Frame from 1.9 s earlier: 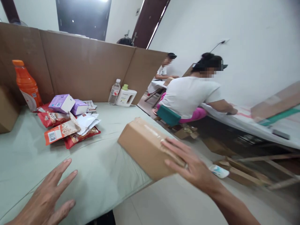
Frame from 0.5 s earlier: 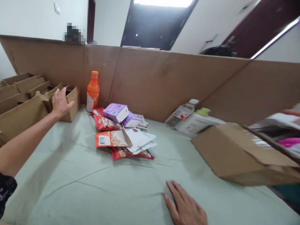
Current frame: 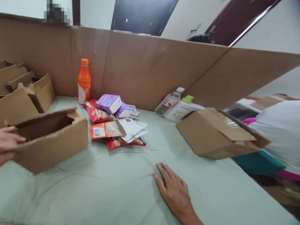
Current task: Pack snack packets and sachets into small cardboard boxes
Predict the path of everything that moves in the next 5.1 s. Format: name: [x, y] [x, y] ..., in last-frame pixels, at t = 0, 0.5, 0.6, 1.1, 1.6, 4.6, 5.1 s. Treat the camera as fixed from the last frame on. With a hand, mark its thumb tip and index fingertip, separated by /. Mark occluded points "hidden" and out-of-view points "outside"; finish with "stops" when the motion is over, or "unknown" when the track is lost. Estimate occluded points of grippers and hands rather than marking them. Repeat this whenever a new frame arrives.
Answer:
long brown cardboard box: [72, 126] [97, 174] [91, 180] [98, 169] [74, 182] [98, 171] [96, 167]
purple tissue pack: [109, 103] [109, 103] [109, 103] [106, 103] [155, 170] [89, 156] [89, 156]
right hand: [157, 175]/[154, 166] [141, 157]/[127, 152] [144, 138]/[134, 138] [106, 107]/[111, 95] [161, 136]/[140, 146] [117, 139]/[134, 151] [132, 155]/[131, 159]

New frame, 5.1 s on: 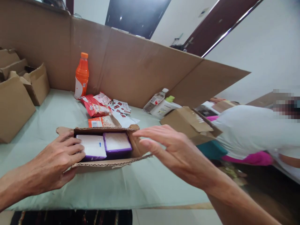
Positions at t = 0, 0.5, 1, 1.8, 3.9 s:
long brown cardboard box: [105, 150] [105, 147] [112, 145] [110, 147] [221, 159]
left hand: [78, 163]/[87, 161] [74, 162]/[90, 157] [79, 161]/[82, 137] [79, 153]/[81, 130] [84, 167]/[92, 156]
right hand: [135, 138]/[131, 144] [126, 141]/[118, 130] [135, 135]/[125, 130] [139, 135]/[135, 124] [217, 154]/[222, 145]

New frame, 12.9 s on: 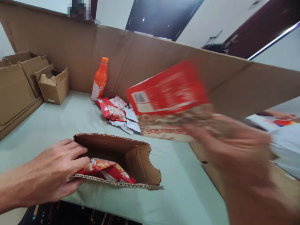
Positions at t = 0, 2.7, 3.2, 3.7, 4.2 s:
brown cardboard box with clear tape: [120, 161] [105, 157] [100, 157] [138, 175] [163, 177]
left hand: [77, 172]/[89, 169] [77, 165]/[89, 147] [74, 164]/[88, 148] [110, 170]/[127, 161] [128, 157]/[139, 144]
right hand: [179, 125]/[176, 117] [133, 185]/[124, 157] [122, 186]/[110, 157] [165, 219]/[148, 179] [189, 214]/[168, 170]

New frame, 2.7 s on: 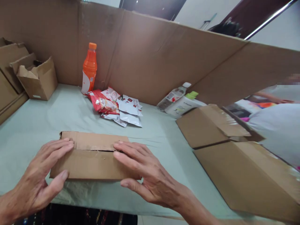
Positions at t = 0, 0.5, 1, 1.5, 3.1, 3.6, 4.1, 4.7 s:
brown cardboard box with clear tape: [91, 156] [89, 157] [131, 172] [156, 170] [189, 123] stops
small cardboard box with torn flaps: [38, 79] [38, 79] [38, 79] [38, 79] [38, 79] [38, 81] [49, 104] [81, 162]
left hand: [61, 168]/[73, 147] [58, 167]/[72, 148] [99, 169]/[116, 158] [117, 153]/[129, 139] [105, 163]/[107, 150] [35, 72]/[33, 71] [41, 114]/[40, 108] [37, 189]/[46, 186]
right hand: [122, 184]/[111, 155] [112, 184]/[99, 155] [155, 212]/[139, 174] [178, 203]/[159, 162] unknown

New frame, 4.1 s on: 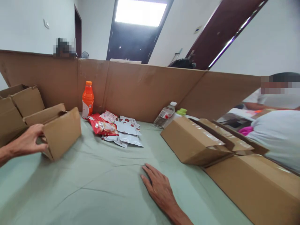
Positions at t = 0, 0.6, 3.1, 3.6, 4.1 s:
small cardboard box with torn flaps: [57, 131] hidden hidden hidden [91, 199]
red snack bag: [103, 128] [103, 128] [144, 168] [150, 159] [99, 192]
left hand: [50, 141]/[50, 136] [44, 221]/[53, 216] unknown
right hand: [144, 175]/[141, 169] [123, 184]/[119, 163] [137, 161]/[143, 153] [156, 168]/[150, 158] [121, 187]/[114, 185]

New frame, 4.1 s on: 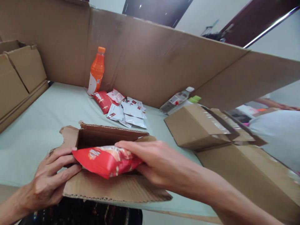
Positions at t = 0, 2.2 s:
white Super Meal sachet: [133, 110] [214, 65]
right hand: [129, 157]/[122, 156] [191, 102]/[182, 96]

